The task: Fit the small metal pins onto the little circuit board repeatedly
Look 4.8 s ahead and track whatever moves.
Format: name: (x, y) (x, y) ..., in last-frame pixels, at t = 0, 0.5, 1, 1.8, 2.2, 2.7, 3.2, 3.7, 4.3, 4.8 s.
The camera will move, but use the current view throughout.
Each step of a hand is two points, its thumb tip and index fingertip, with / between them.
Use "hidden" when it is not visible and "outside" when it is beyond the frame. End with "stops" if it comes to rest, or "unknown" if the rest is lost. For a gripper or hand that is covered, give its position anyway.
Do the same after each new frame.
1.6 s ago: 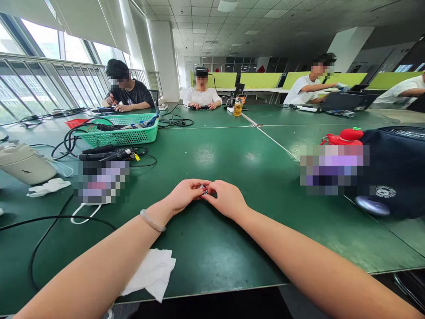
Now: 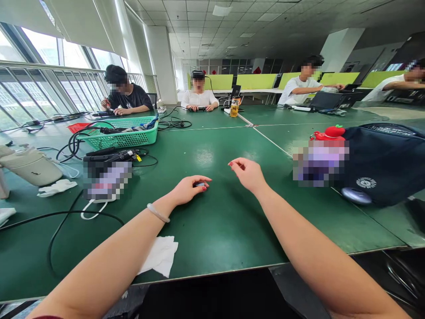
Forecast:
small blue circuit board: (201, 185) (204, 194) stops
smartphone with lit screen: (110, 179) (110, 179) (119, 173) (138, 166) (135, 161) (133, 158) stops
left hand: (205, 189)/(210, 182) (154, 161)/(135, 147) (130, 183)/(106, 168) (145, 180)/(126, 157) (148, 177)/(123, 149) (148, 176)/(117, 146) stops
right hand: (231, 164)/(230, 167) (219, 181)/(217, 184) (219, 184)/(216, 186) stops

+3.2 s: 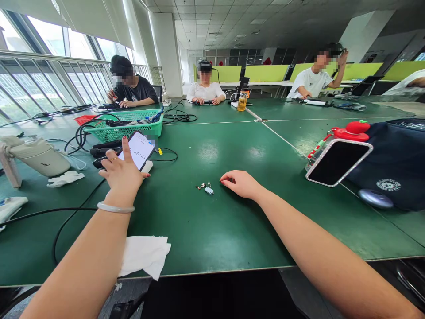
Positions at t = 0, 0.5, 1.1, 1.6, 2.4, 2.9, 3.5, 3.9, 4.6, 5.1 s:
smartphone with lit screen: (137, 151) (137, 150) (136, 150) (136, 150) (140, 165) (137, 164) (131, 171) stops
white paper tissue: (146, 256) (146, 256) (146, 256) (146, 256) (146, 256) (146, 256) (146, 256) (146, 256) (160, 256) (158, 259)
left hand: (152, 169)/(122, 138) (151, 169)/(121, 138) (150, 169)/(118, 137) (150, 169)/(119, 138) (148, 176)/(124, 153) (146, 174)/(121, 154) (181, 167)/(163, 139) (187, 153)/(178, 134) (196, 134)/(187, 124) (188, 130)/(184, 120)
right hand: (223, 182)/(221, 184) (223, 182)/(221, 184) (223, 182)/(221, 184) (223, 182)/(221, 184) (223, 182)/(221, 184) (223, 183)/(222, 184) (223, 183)/(221, 185) (200, 229)/(194, 221) (180, 289)/(171, 265) (180, 299)/(159, 264)

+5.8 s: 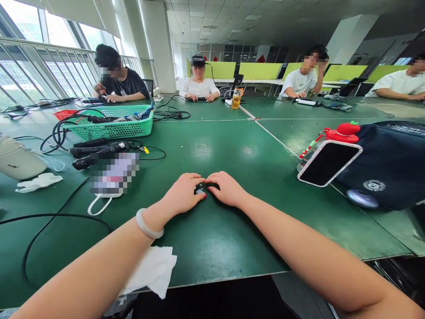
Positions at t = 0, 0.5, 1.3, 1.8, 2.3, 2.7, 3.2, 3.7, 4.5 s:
small blue circuit board: (201, 191) (199, 189) (196, 178) (200, 178) (194, 176) (201, 181) stops
left hand: (205, 194)/(206, 181) (202, 194)/(202, 181) (195, 173)/(200, 175) (199, 176)/(203, 175) (193, 174)/(199, 174) (200, 177)/(206, 178) (201, 176)/(203, 176) (206, 183)/(204, 177) (207, 187)/(208, 173)
right hand: (208, 188)/(203, 185) (203, 190)/(198, 188) (200, 191)/(197, 182) (201, 191)/(202, 192) (203, 189)/(201, 192) (209, 183)/(206, 182) (207, 184)/(206, 182) (209, 182)/(208, 177) (208, 180)/(208, 178)

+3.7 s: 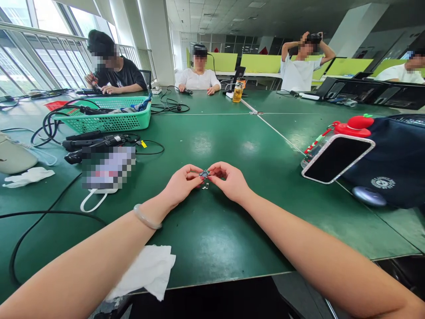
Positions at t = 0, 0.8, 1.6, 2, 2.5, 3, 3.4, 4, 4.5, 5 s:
small blue circuit board: (205, 174) (204, 176) (204, 175) (204, 175) (204, 176) (198, 179) (201, 181) (205, 180) (205, 179) (193, 172)
left hand: (207, 179)/(204, 173) (207, 183)/(209, 169) (203, 178)/(208, 174) (199, 175)/(206, 174) (200, 175)/(207, 167) (196, 173)/(204, 174) (197, 177)/(207, 173) (204, 182)/(212, 175) (207, 184)/(211, 173) (196, 173)/(194, 167)
right hand: (209, 178)/(209, 173) (208, 176)/(209, 173) (210, 176)/(207, 175) (209, 177)/(207, 176) (207, 177)/(206, 176) (219, 187)/(219, 186) (212, 183)/(209, 184) (209, 180)/(209, 181) (208, 178)/(208, 179) (207, 187)/(207, 189)

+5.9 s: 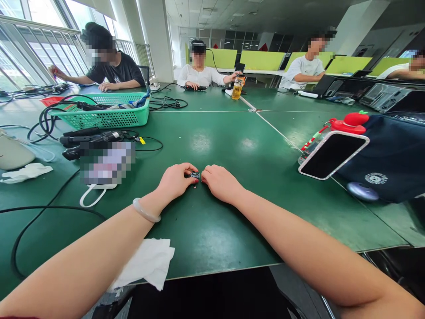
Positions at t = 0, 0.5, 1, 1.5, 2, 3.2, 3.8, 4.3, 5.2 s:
right hand: (204, 179)/(205, 182) (201, 176)/(203, 178) (196, 186)/(196, 185) (196, 186)/(198, 187) (194, 187)/(197, 186) (202, 175)/(201, 178) (198, 184)/(198, 187) (203, 171)/(203, 173) (206, 173)/(199, 171)

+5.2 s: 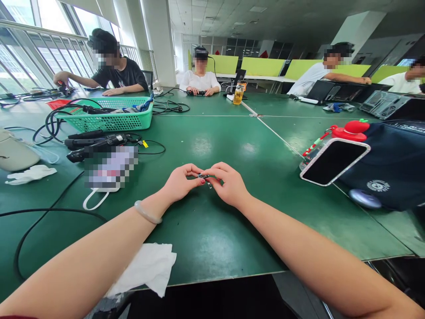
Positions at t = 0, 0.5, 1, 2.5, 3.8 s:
left hand: (206, 181)/(203, 176) (204, 180)/(200, 175) (204, 182)/(201, 176) (208, 187)/(203, 181) (169, 170)/(173, 168)
right hand: (209, 177)/(202, 176) (210, 184)/(212, 183) (213, 182)/(212, 186) (209, 178)/(208, 181) (209, 177)/(212, 183)

